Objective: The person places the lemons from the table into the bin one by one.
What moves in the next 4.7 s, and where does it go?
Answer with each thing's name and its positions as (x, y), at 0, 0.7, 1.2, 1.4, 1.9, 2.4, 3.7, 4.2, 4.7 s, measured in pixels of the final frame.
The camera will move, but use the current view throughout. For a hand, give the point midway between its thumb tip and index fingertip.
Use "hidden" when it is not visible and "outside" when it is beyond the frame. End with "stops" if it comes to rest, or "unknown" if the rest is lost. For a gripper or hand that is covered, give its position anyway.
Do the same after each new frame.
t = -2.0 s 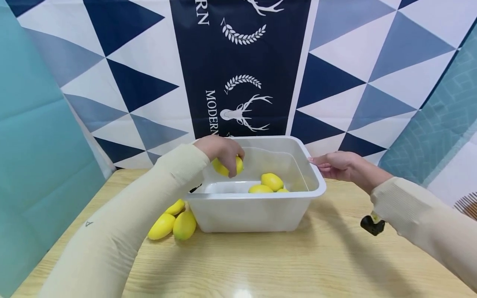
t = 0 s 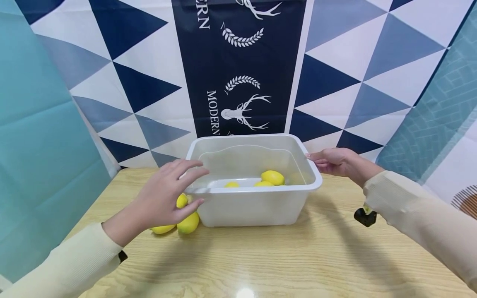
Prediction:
yellow lemon with green tip: (188, 222) (188, 222) (188, 222) (188, 222) (188, 222) (190, 217) (188, 236) (188, 245) (185, 251)
left hand: (214, 185) (186, 184) (182, 192) (187, 199) (198, 213) (200, 216) (197, 240) (198, 248) (194, 256)

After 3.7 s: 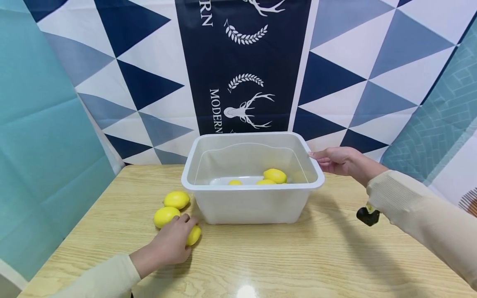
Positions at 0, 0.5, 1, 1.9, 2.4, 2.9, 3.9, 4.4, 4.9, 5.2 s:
yellow lemon with green tip: (191, 234) (190, 243) (187, 249) (190, 243) (189, 241) (194, 238) (216, 191) (219, 163) (219, 155) (224, 153)
left hand: (199, 238) (200, 246) (196, 253) (202, 245) (199, 246) (206, 240) (230, 194) (233, 167) (233, 159) (238, 155)

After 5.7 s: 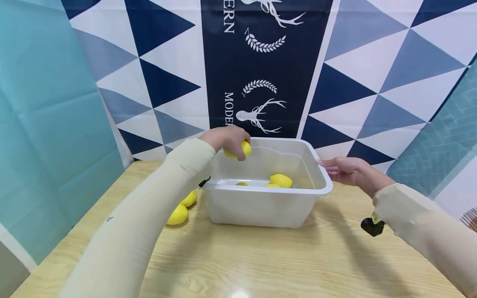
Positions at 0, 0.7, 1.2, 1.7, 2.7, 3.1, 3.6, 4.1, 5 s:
yellow lemon with green tip: (239, 150) (242, 153) (237, 166) (234, 184) stops
left hand: (253, 153) (256, 156) (252, 169) (247, 154) (205, 156) (195, 167) (190, 187) (189, 201) (186, 213)

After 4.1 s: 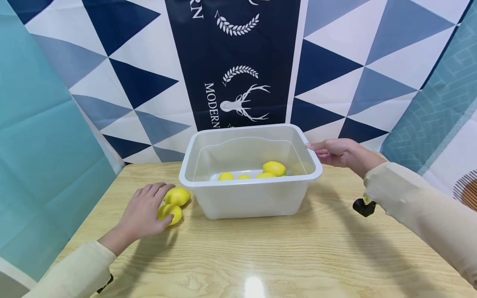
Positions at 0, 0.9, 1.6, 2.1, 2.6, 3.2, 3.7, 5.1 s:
yellow lemon: (170, 214) (170, 214) (171, 218) (173, 223) (173, 229) (174, 229) (174, 230) (164, 214)
left hand: (180, 200) (179, 213) (184, 217) (186, 222) (186, 228) (188, 229) (186, 232) (177, 215)

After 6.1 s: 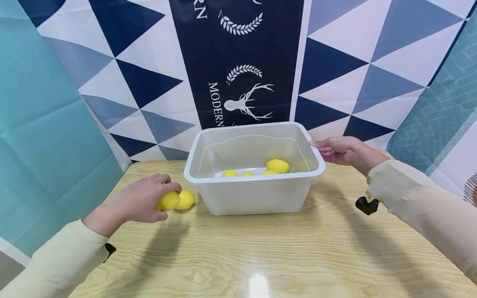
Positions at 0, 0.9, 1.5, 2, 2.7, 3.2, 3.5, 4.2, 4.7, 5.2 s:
yellow lemon: (167, 200) (156, 165) (182, 149) (203, 131) (225, 136) (230, 140) (235, 140) (233, 149) (257, 168) (257, 168)
left hand: (179, 204) (171, 172) (195, 155) (213, 137) (235, 143) (244, 144) (249, 143) (248, 151) (238, 139) (201, 141)

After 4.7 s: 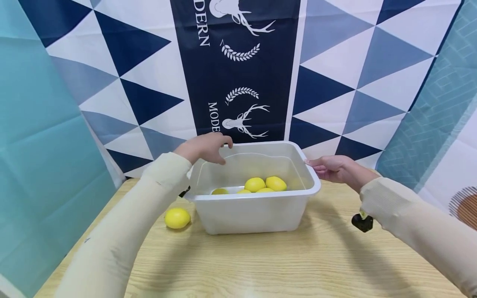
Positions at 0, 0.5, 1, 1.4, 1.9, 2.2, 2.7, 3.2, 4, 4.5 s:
left hand: (236, 156) (200, 158) (189, 181) (190, 200) (188, 216) (187, 218) (188, 218) (190, 218) (190, 224) (186, 230)

